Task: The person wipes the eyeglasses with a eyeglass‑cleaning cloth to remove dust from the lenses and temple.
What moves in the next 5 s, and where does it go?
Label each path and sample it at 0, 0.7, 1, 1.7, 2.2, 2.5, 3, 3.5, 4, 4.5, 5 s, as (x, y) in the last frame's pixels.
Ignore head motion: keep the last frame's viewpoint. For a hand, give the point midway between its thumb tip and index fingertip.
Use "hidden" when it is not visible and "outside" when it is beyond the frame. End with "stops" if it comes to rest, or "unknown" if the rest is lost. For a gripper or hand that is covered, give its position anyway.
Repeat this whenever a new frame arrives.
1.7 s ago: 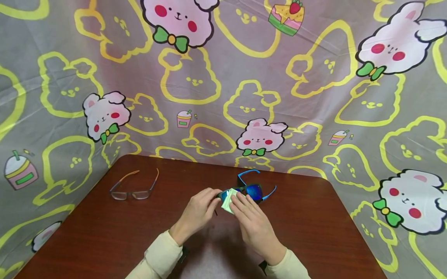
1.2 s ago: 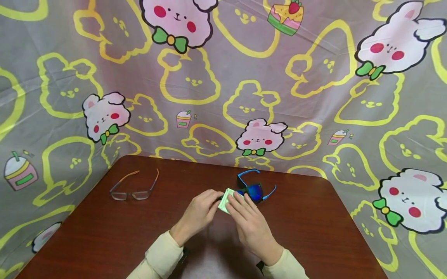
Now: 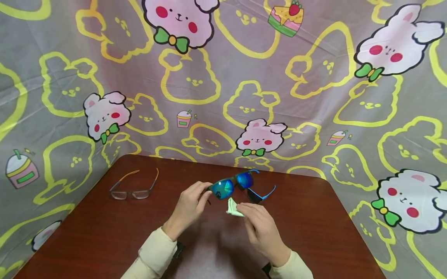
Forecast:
dark green sunglasses with mirrored lenses: (234, 183) (234, 190) (239, 198) (241, 203) (244, 205) (242, 206) (237, 208) (238, 207) (237, 206) (237, 206) (236, 201)
light green cleaning cloth: (233, 208) (269, 204) (271, 202) (267, 203) (268, 201) (267, 199) (263, 198) (263, 194) (264, 193) (269, 195) (268, 195)
left hand: (213, 190) (210, 194) (215, 198) (217, 200) (220, 203) (219, 201) (215, 198) stops
right hand: (241, 211) (271, 199) (274, 195) (267, 195) (269, 194) (269, 194) (267, 197) (266, 199) (266, 200) (267, 198) (266, 196)

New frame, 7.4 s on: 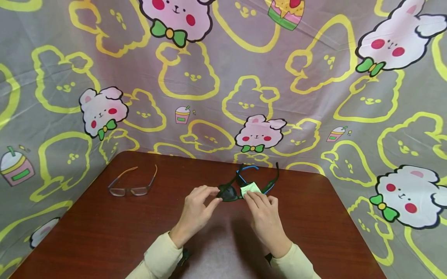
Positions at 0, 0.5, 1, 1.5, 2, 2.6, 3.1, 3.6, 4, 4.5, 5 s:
dark green sunglasses with mirrored lenses: (240, 195) (237, 195) (241, 195) (242, 196) (243, 197) (242, 198) (238, 194) (239, 195) (248, 194) (251, 191) (253, 192)
light green cleaning cloth: (250, 188) (246, 188) (252, 187) (252, 188) (254, 188) (254, 188) (249, 194) (244, 191) (244, 189) (239, 191) (238, 192)
right hand: (250, 202) (246, 204) (251, 201) (251, 201) (252, 201) (251, 201) (249, 204) (249, 198) (242, 199) (238, 208) (239, 206)

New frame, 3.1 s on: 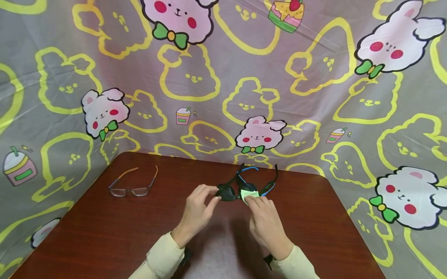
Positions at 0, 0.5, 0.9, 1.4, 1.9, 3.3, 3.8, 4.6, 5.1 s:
dark green sunglasses with mirrored lenses: (239, 195) (239, 195) (248, 194) (251, 192) (254, 192) (253, 192) (255, 195) (239, 193) (228, 191)
light green cleaning cloth: (249, 195) (244, 191) (244, 190) (240, 192) (238, 192) (239, 193) (237, 192) (232, 204) (252, 208)
left hand: (219, 194) (221, 195) (225, 196) (224, 196) (224, 197) (227, 197) (228, 198) (221, 193) (208, 188)
right hand: (249, 204) (249, 199) (242, 199) (239, 208) (240, 207) (239, 206) (235, 205) (235, 211) (253, 208)

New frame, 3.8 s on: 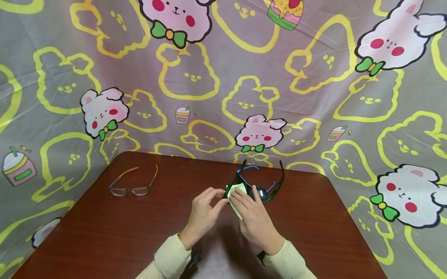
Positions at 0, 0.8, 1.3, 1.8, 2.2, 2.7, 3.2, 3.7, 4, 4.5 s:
dark green sunglasses with mirrored lenses: (254, 194) (239, 192) (227, 190) (227, 199) (229, 202) (233, 202) (234, 202) (236, 203) (237, 205) (236, 208)
light green cleaning cloth: (237, 191) (231, 203) (252, 207) (264, 203) (266, 197) (262, 199) (257, 195) (256, 197) (257, 199) (256, 203)
left hand: (227, 197) (220, 193) (207, 187) (207, 190) (211, 193) (215, 194) (215, 194) (218, 196) stops
right hand: (235, 205) (235, 210) (252, 207) (265, 201) (270, 199) (261, 199) (256, 199) (262, 199) (265, 199) (262, 202)

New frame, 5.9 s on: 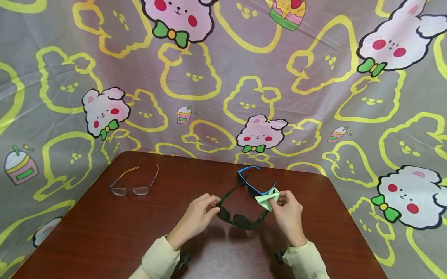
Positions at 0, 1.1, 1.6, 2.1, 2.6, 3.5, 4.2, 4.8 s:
dark green sunglasses with mirrored lenses: (233, 221) (223, 217) (218, 218) (215, 217) (217, 220) (217, 228) (221, 231) (220, 231)
light green cleaning cloth: (267, 198) (278, 192) (271, 194) (250, 202) (238, 201) (233, 201) (235, 201) (236, 204)
left hand: (220, 208) (217, 203) (217, 201) (220, 202) (224, 204) (227, 205) (231, 209) (230, 208)
right hand: (274, 199) (285, 193) (276, 194) (252, 202) (238, 205) (231, 205) stops

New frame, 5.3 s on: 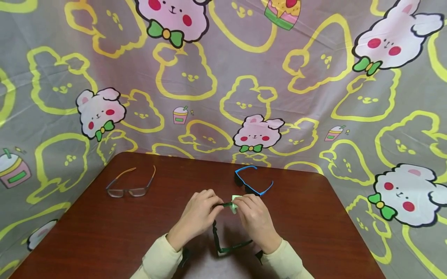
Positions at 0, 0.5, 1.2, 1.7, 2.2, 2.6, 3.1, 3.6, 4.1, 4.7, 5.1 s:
dark green sunglasses with mirrored lenses: (214, 230) (212, 230) (210, 228) (208, 228) (209, 230) (203, 225) (190, 219) (184, 207) (185, 200) (183, 196) (183, 196)
light green cleaning cloth: (235, 203) (236, 205) (239, 204) (241, 203) (246, 204) (253, 199) (260, 202) (254, 208) (250, 210) (250, 216) (254, 217)
left hand: (224, 207) (222, 207) (217, 205) (214, 204) (212, 204) (204, 200) (180, 194) (168, 191) (165, 190) (163, 189) (162, 189)
right hand: (234, 204) (235, 203) (240, 201) (243, 199) (248, 200) (257, 195) (265, 198) (258, 204) (258, 209) (258, 214) (260, 215)

